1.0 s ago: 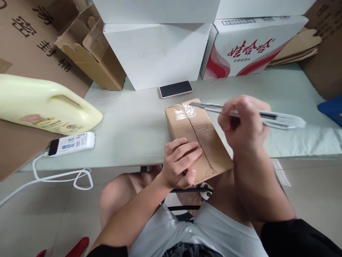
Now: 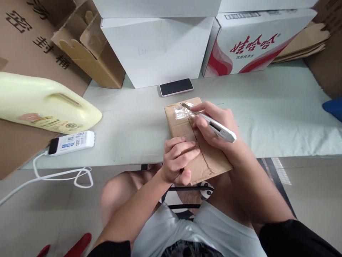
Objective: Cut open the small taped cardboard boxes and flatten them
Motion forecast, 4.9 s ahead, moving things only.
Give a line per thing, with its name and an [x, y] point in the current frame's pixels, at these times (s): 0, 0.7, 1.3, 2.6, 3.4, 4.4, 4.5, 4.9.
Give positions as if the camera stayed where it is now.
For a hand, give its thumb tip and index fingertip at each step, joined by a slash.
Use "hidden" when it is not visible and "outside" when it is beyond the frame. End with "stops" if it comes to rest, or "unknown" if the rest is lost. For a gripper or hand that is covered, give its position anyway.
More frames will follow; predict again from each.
white utility knife: [212, 124] [214, 127] [216, 129] [219, 133] [221, 135] [215, 129] [214, 128] [212, 130]
right hand: [194, 116]/[191, 114] [196, 120]/[192, 120] [201, 123]/[196, 123] [202, 126]/[198, 126] [200, 130]/[196, 132] [198, 120]/[194, 118] [198, 121]/[194, 118] [196, 124]/[192, 123]

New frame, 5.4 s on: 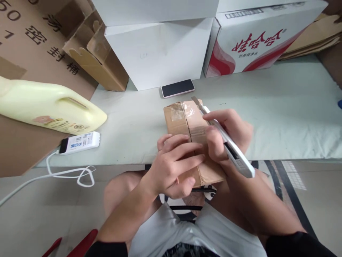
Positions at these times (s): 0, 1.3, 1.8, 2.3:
small taped cardboard box: [192, 137] [174, 121] [154, 128] [153, 129]
white utility knife: [226, 141] [231, 116] [205, 118] [206, 124]
left hand: [193, 177]/[204, 159] [138, 149]/[149, 143] [126, 159]/[139, 158] [179, 157]/[171, 173]
right hand: [211, 128]/[203, 124] [221, 111]/[224, 105] [212, 120]/[208, 108] [179, 147]/[169, 142]

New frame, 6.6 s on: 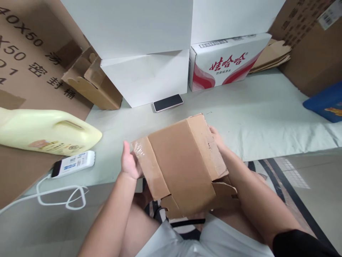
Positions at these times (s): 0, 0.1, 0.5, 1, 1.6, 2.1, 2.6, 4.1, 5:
small taped cardboard box: hidden [183, 166] [156, 133] [297, 85] [261, 59] [261, 59] [261, 59] [261, 59] hidden
small taped cardboard box with print: [94, 82] [94, 82] [94, 82] [94, 82] [94, 82] [94, 82] [94, 82] [151, 138] [157, 154]

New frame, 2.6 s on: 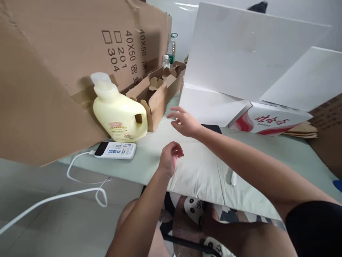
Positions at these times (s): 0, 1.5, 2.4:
small taped cardboard box with print: [150, 101] [225, 154] [213, 171]
right hand: [173, 123]/[165, 120] [243, 185]/[242, 178] [249, 192]/[243, 185]

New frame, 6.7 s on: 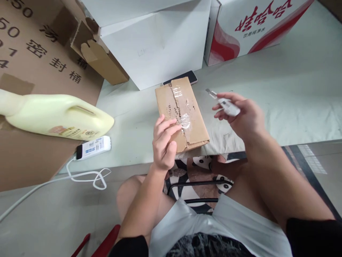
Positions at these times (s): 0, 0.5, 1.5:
white utility knife: [226, 104] [249, 132] [232, 143]
left hand: [175, 141]/[183, 129] [196, 146]/[198, 129] [196, 145]/[196, 126]
right hand: [224, 102]/[212, 97] [227, 125]/[209, 124] [214, 133]/[206, 133]

